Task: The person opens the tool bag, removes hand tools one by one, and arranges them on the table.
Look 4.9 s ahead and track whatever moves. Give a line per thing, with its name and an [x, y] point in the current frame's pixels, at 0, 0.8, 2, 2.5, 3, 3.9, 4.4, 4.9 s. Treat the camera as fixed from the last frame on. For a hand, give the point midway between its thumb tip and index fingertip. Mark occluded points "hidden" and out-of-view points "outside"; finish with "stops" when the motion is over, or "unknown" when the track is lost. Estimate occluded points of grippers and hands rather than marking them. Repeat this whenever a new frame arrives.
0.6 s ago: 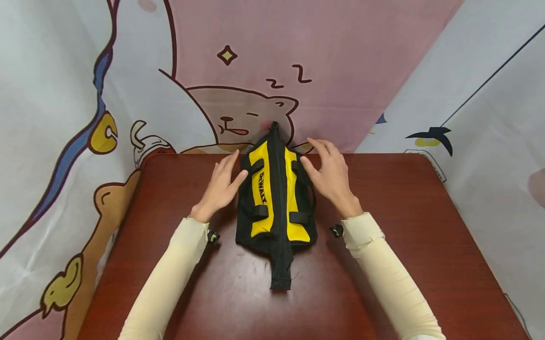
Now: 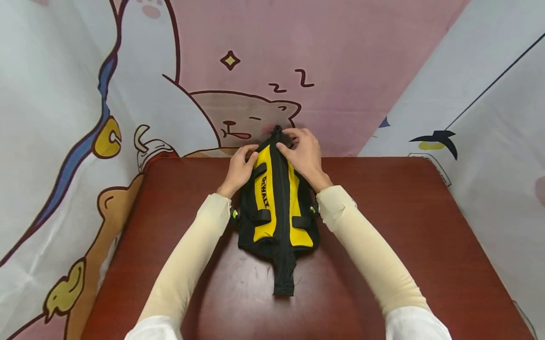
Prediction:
right hand: [286, 137] [276, 131] [282, 125] [285, 127] [284, 143] [293, 196] [296, 235] [295, 268]

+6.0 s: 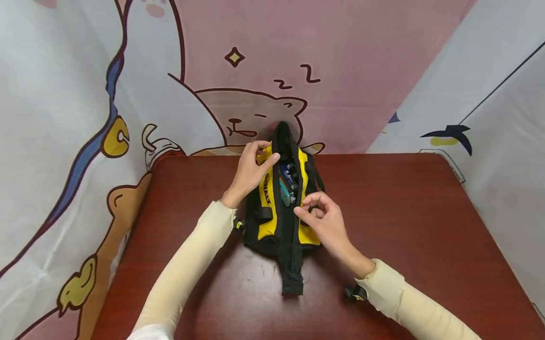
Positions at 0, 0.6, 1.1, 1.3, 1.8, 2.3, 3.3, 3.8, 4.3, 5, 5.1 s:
left hand: [280, 150] [289, 173] [268, 178] [259, 179] [245, 179] stops
right hand: [306, 208] [305, 205] [322, 208] [330, 208] [346, 209] [340, 202] [313, 151] [299, 138] [285, 153] [281, 173] [281, 175]

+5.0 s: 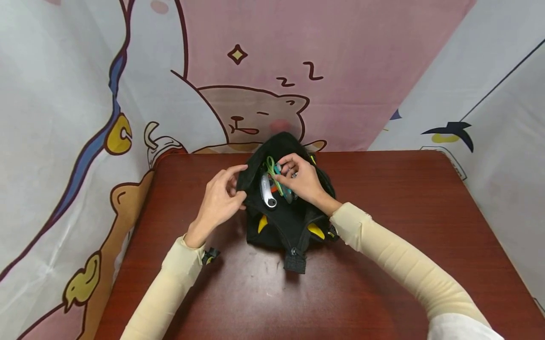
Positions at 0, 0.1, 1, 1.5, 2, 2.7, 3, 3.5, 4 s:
right hand: [283, 170] [283, 172] [286, 179] [287, 183] [288, 184] [286, 187] [284, 188] [282, 186] [286, 181]

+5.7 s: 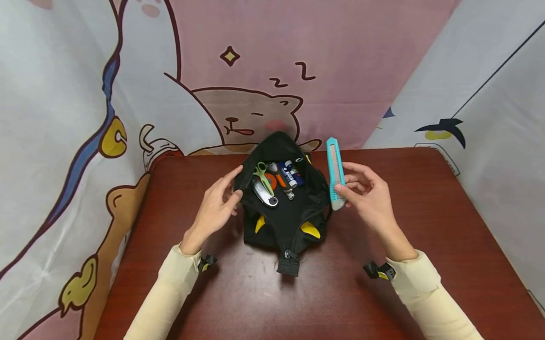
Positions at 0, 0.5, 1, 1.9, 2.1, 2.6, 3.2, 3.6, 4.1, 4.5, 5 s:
teal utility knife: [336, 174] [347, 178] [351, 188] [343, 201] stops
right hand: [346, 175] [358, 178] [361, 187] [353, 201] [353, 201] [354, 203] [357, 199] [354, 186] [339, 174] [322, 168] [301, 164]

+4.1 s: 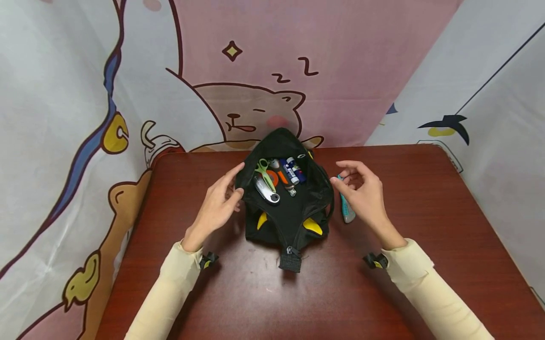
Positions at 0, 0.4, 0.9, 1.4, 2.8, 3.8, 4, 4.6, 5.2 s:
right hand: [342, 171] [325, 165] [303, 161] [285, 159] [268, 182] [266, 188] [266, 190] [269, 190] [273, 190]

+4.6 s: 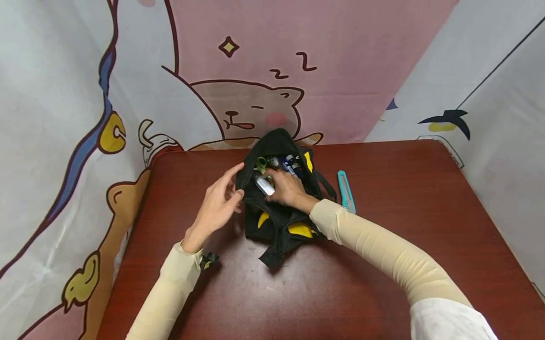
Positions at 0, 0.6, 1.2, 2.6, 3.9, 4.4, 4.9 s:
silver utility knife: [266, 186] [268, 186] [270, 185] [276, 175] [317, 165] [344, 170] [359, 179]
right hand: [269, 188] [273, 188] [275, 187] [284, 179] [327, 173] [353, 177] [367, 185]

